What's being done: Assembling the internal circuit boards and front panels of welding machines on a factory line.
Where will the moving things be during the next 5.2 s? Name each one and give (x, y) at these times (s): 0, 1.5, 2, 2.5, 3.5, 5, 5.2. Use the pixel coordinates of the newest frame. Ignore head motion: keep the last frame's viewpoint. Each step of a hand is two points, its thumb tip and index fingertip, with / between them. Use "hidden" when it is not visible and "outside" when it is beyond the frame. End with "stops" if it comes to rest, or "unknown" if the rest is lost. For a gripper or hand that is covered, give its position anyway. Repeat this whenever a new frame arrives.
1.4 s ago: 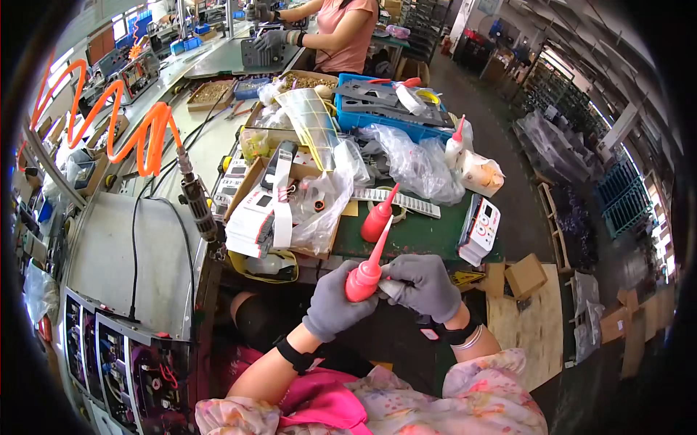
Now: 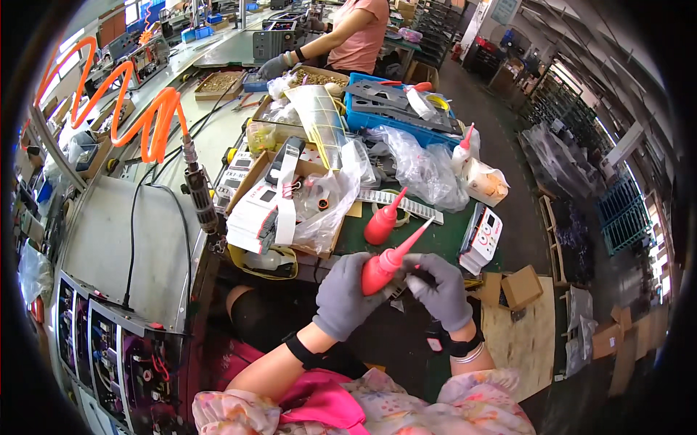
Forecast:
red glue bottle with white-tipped nozzle: (380, 271) (373, 259) (365, 260) (370, 268) (373, 272) (375, 288) (382, 296)
left hand: (391, 290)/(370, 255) (359, 271)/(351, 245) (363, 274)/(343, 244) (385, 293)/(363, 246) (377, 298)/(373, 255) (370, 310)/(384, 275) (385, 312)/(392, 288)
right hand: (410, 273)/(408, 260) (373, 269)/(384, 268) (374, 269)/(380, 267) (400, 253)/(394, 254) (391, 267)/(396, 244) (411, 254)/(404, 229) (407, 279)/(398, 237)

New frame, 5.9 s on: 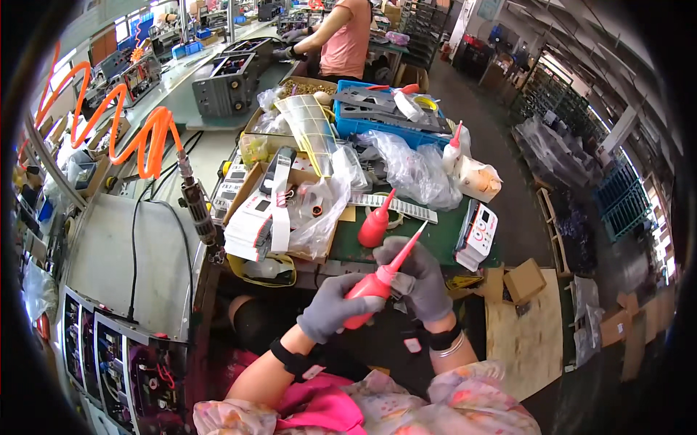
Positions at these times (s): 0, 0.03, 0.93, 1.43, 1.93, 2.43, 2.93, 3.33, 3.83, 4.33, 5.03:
red glue bottle with white-tipped nozzle: (369, 296) (368, 299) (376, 290) (460, 205) stops
red glue bottle with red nozzle: (374, 226) (374, 226) (374, 226) (374, 226) (374, 226) (374, 226) (377, 224) (378, 226) (378, 271) (376, 263) (380, 252)
left hand: (376, 303)/(366, 276) (376, 303)/(372, 285) (385, 299)/(381, 279) (365, 301)/(362, 280) (353, 313)/(352, 300) (358, 296)/(349, 275) (385, 240)/(374, 215) (385, 244)/(374, 219) (400, 279)/(398, 260) (395, 276)/(390, 263) (390, 267)/(373, 249)
right hand: (387, 277)/(391, 242) (390, 277)/(391, 242) (394, 283)/(384, 252) (459, 199)/(469, 189) (479, 213)/(483, 200) (387, 219)/(384, 184) (378, 227)/(380, 205) (381, 223)/(383, 202) (392, 254)/(377, 228) (387, 253)/(379, 225) (382, 256)/(383, 234)

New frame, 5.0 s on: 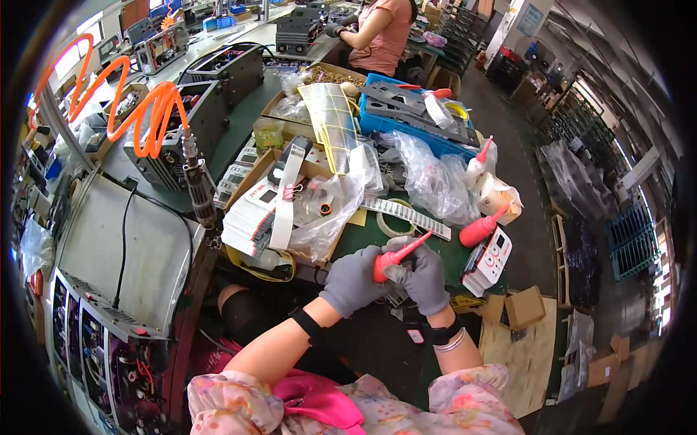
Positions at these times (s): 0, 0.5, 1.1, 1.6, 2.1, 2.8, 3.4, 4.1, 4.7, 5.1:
red glue bottle with red nozzle: (387, 264) (388, 266) (389, 234) (384, 237) (384, 237) (416, 209) (420, 205) (373, 240) (106, 333) hidden
left hand: (394, 280)/(380, 258) (397, 281)/(387, 256) (406, 252)/(388, 221) (343, 323)/(335, 303) (226, 431)/(208, 418) outside (242, 434)/(246, 434) outside outside/(163, 434) (107, 386)/(108, 381)
right hand: (388, 269)/(393, 245) (392, 268)/(396, 244) (376, 262)/(393, 224) (383, 263)/(380, 261) (202, 308)/(192, 296) (413, 201)/(432, 191) (387, 201)/(414, 190) (317, 235)/(335, 206) (160, 295)/(139, 246) unknown

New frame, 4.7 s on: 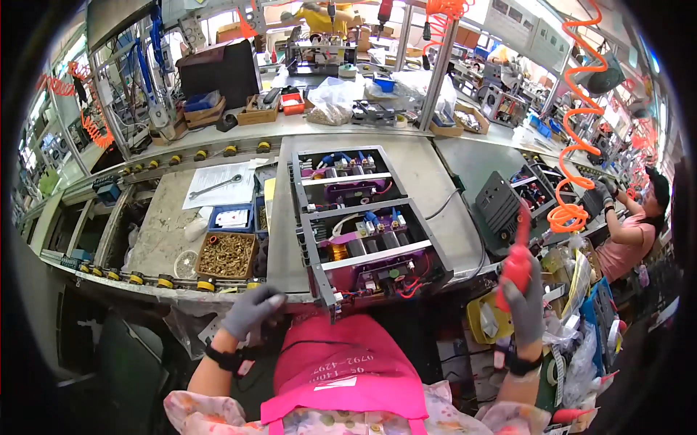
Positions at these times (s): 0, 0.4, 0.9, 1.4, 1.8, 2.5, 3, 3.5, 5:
red glue bottle with red nozzle: (515, 272) (446, 120) (447, 97) (432, 102) (424, 102) (365, 102) (330, 112) (332, 113) (430, 156)
left hand: (284, 298)/(287, 300) (292, 224)/(294, 224) (333, 197)/(344, 183) (357, 216)/(377, 207) (357, 216)/(376, 206) (269, 217)/(270, 214) (295, 242)/(295, 236) (295, 245)/(295, 240) (281, 241)/(291, 241)
right hand: (509, 285)/(521, 254) (463, 146)/(465, 120) (467, 97)/(457, 97) (452, 105)/(449, 108) (445, 108)/(437, 110) (357, 116)/(367, 99) (317, 136)/(327, 115) (320, 134)/(328, 112) (428, 179)/(438, 163)

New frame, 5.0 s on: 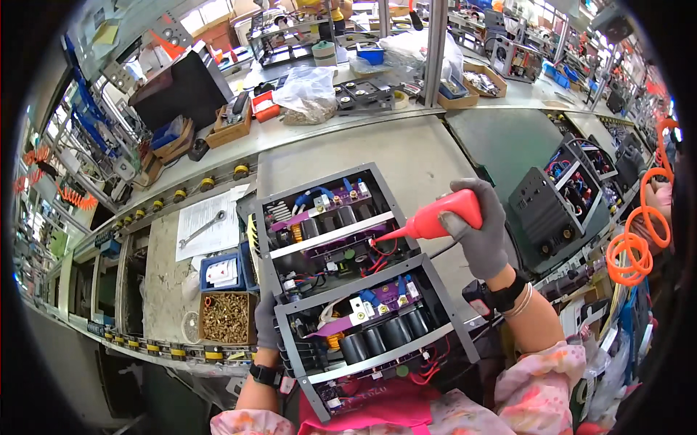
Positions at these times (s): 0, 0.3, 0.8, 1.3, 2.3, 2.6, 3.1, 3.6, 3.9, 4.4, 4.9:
red glue bottle with red nozzle: (441, 216) (478, 229) (501, 286) (335, 319) (346, 254) (340, 263) (340, 273) (337, 266) (331, 235) (301, 254) (304, 299)
left hand: (274, 295)/(285, 292) (288, 300)/(289, 290) (287, 294)/(288, 287) (290, 294)/(290, 287) (287, 296)/(287, 287) (286, 296)/(286, 287) (285, 296)/(286, 286) (288, 295)/(290, 287) (290, 296)/(290, 286) (297, 302)/(291, 282) (308, 301)/(292, 273)
right hand: (441, 216)/(454, 186) (482, 228)/(491, 200) (513, 286)/(531, 244) (328, 335)/(326, 290) (338, 268)/(338, 226) (332, 277)/(328, 241) (335, 285)/(323, 254) (328, 279)/(318, 244) (315, 252)/(316, 204) (288, 268)/(290, 220) (307, 304)/(285, 267)

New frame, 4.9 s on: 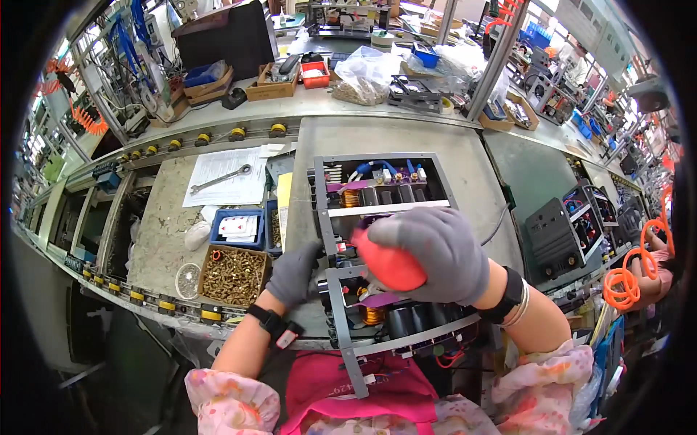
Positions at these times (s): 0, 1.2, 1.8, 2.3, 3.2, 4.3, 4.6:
red glue bottle with red nozzle: (389, 261) (385, 162) (405, 164) (395, 178) (419, 208) (516, 365) (457, 394)
open welding machine chassis with power cord: (381, 204) (387, 171) (379, 169) (379, 164) (373, 154) stops
left hand: (334, 274)/(323, 242) (315, 170)/(315, 179) (314, 165)/(315, 175) (311, 160)/(313, 169) (317, 296)/(319, 294) (321, 305)/(321, 298) (315, 310)/(313, 301)
right hand: (382, 269)/(386, 224) (369, 175)/(384, 136) (387, 180)/(407, 134) (389, 189)/(396, 148) (411, 219)/(423, 193) (502, 387)/(547, 361) (439, 411)/(481, 398)

